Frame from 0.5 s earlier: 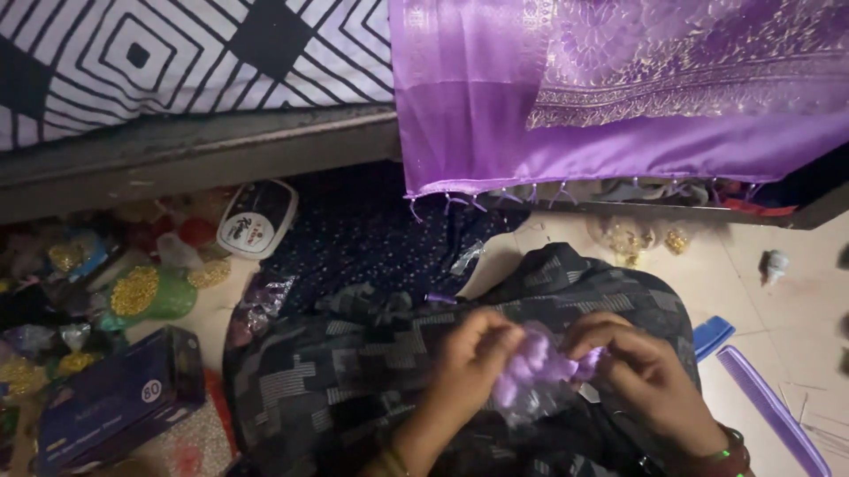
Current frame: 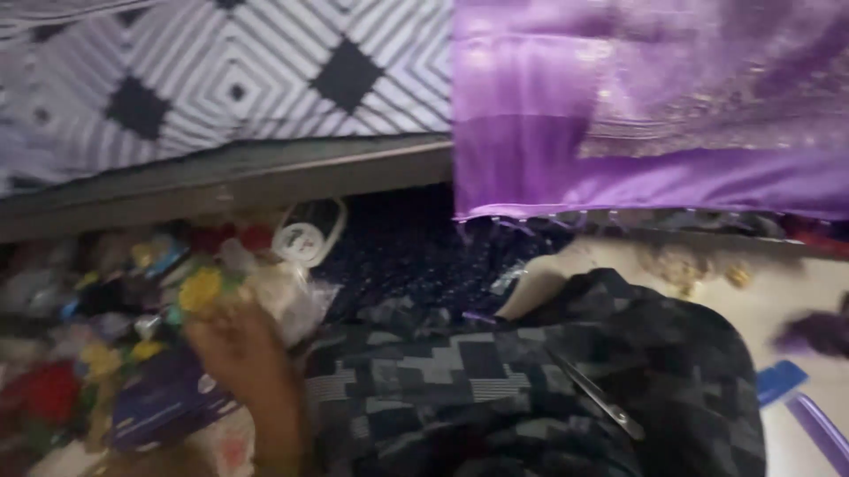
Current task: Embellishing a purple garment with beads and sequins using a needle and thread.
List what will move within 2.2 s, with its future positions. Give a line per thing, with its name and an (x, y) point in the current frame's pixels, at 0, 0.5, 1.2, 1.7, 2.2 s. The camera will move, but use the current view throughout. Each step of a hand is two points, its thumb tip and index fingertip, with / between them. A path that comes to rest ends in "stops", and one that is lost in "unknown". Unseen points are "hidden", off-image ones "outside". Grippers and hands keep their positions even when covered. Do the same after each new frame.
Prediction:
purple silky thread bundle: (815, 333) (777, 328) (606, 365) (566, 362) (564, 357)
small clear plastic bag: (288, 298) (198, 128) (216, 145) stops
left hand: (243, 295)/(222, 302) (281, 163)/(246, 139) (581, 374)/(584, 324) (557, 354)/(554, 331) (522, 335)/(526, 329)
right hand: (788, 367)/(775, 359) (815, 333)/(798, 330) (626, 366)/(626, 344) (574, 373)/(579, 347) (602, 369)/(598, 348)

